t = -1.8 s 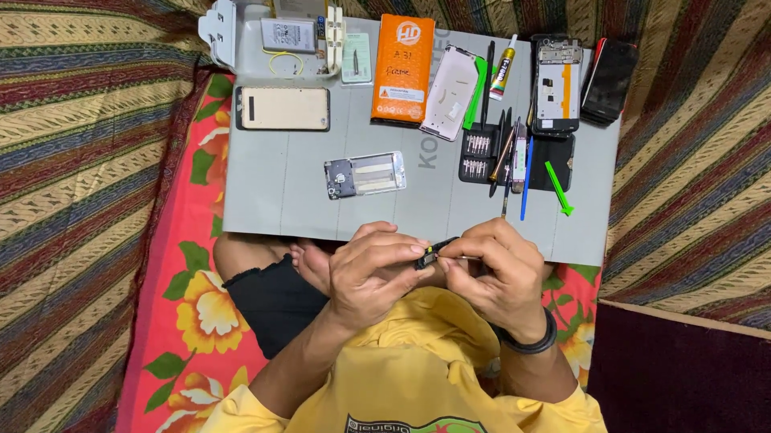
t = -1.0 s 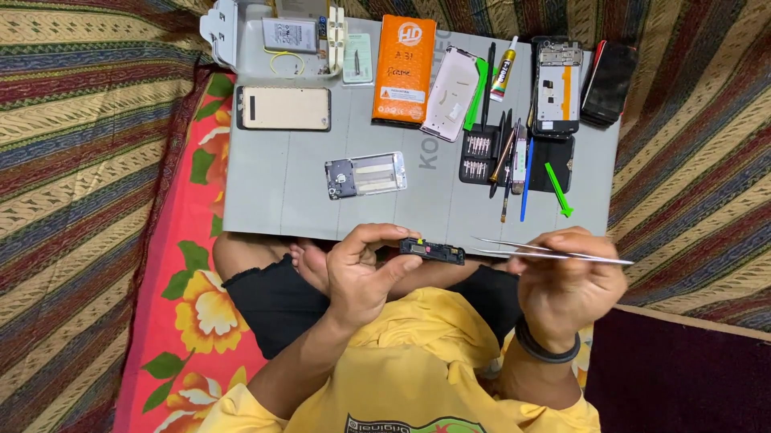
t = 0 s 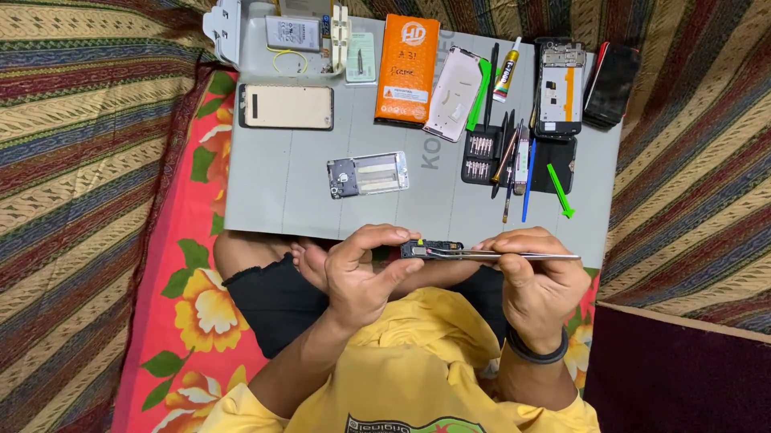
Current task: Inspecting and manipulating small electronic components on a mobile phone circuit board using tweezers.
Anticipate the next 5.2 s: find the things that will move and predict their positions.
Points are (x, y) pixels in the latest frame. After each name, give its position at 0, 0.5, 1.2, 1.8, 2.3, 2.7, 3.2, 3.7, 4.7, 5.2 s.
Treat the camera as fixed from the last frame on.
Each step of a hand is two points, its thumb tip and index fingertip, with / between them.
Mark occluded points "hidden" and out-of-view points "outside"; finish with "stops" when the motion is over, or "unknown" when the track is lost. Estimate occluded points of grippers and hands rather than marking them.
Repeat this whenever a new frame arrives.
curved metal tweezers: (506, 255) (504, 254) (473, 304) (471, 306) (465, 303) (467, 304) (485, 301) (500, 288) stops
right hand: (504, 255)/(501, 250) (504, 250)/(499, 247) (456, 308)/(472, 302) (450, 310)/(469, 305) (444, 308)/(458, 304) (448, 310)/(464, 304) (478, 316)/(493, 300) (495, 293)/(504, 282) stops

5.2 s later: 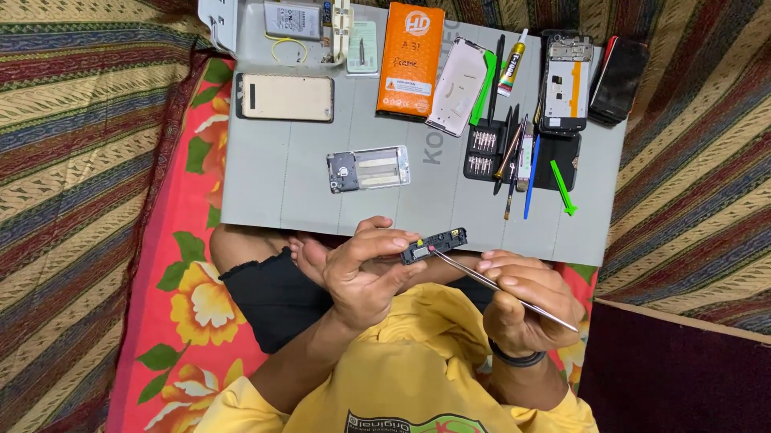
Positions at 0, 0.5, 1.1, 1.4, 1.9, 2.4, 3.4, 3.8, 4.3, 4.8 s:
curved metal tweezers: (505, 291) (503, 290) (501, 285) (517, 283) (516, 281) (517, 278) (469, 290) (470, 292) (458, 296) (465, 290)
right hand: (499, 297)/(508, 283) (497, 296)/(508, 282) (497, 286)/(498, 279) (516, 284)/(514, 277) (514, 283)/(513, 275) (527, 283)/(520, 272) (447, 253)/(441, 251) (445, 253)/(440, 255) (459, 257)/(431, 256) (449, 257)/(442, 250)

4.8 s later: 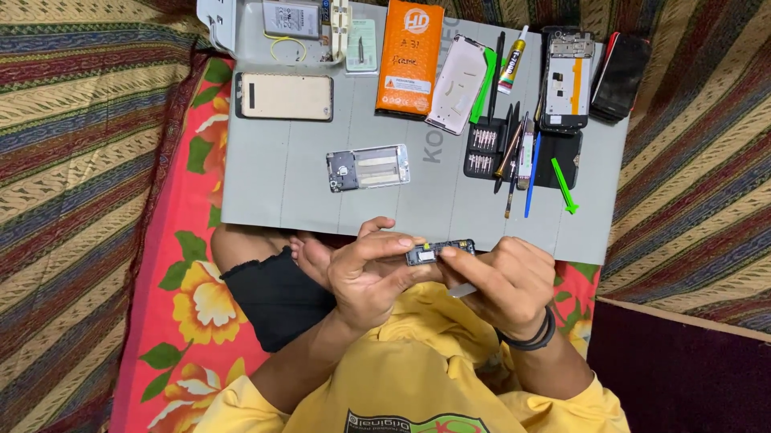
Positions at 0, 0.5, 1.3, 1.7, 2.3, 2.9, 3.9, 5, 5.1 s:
small black phone speaker module: (440, 251) (434, 252) (435, 266) (435, 270) (440, 270) (412, 264) (409, 251) (414, 243) (415, 242)
curved metal tweezers: (465, 289) (485, 283) (483, 295) (485, 302) (480, 305) (449, 280) (447, 270) (450, 284) (450, 281)
left hand: (433, 272)/(410, 249) (427, 266)/(409, 237) (438, 271)/(429, 263) (436, 272)/(428, 259) (436, 272)/(429, 265) (413, 271)/(406, 259) (407, 251)/(402, 246) (394, 237)/(394, 242) (393, 237)/(394, 238)
right hand: (449, 255)/(442, 248) (459, 251)/(454, 248) (461, 268)/(451, 260) (461, 279)/(454, 265) (465, 271)/(452, 268) (432, 266)/(426, 255) (426, 251)/(424, 244) (445, 251)/(432, 251) (444, 250)/(431, 249)

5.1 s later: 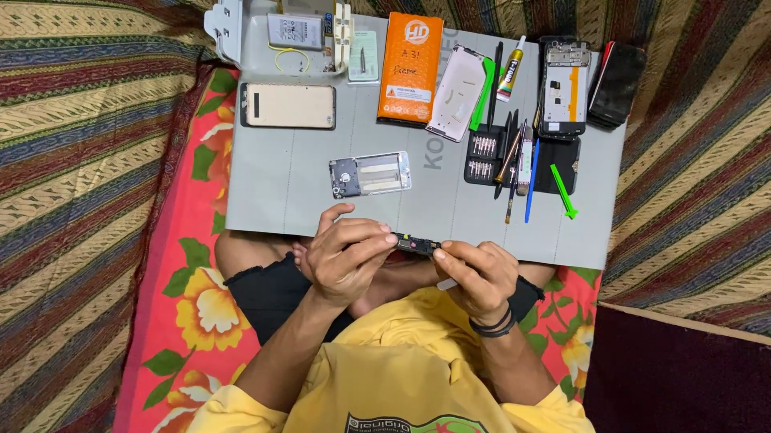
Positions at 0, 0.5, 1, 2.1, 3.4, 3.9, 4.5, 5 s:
small black phone speaker module: (414, 244) (408, 216) (416, 216) (436, 222) (423, 166) (415, 166) (415, 166) (408, 167)
curved metal tweezers: (449, 283) (454, 231) (470, 222) (453, 232) (453, 183) (444, 183) (443, 180) (434, 181)
left hand: (393, 239)/(394, 240) (394, 213)/(394, 199) (396, 223)/(396, 211) (410, 224)/(407, 235) (378, 205)/(359, 174) stops
right hand: (443, 252)/(431, 251) (427, 230)/(429, 226) (438, 216)/(440, 211) (422, 230)/(430, 214) (432, 182)/(431, 175) (422, 178)/(422, 176) (422, 183)/(426, 178) (415, 182)/(421, 178)

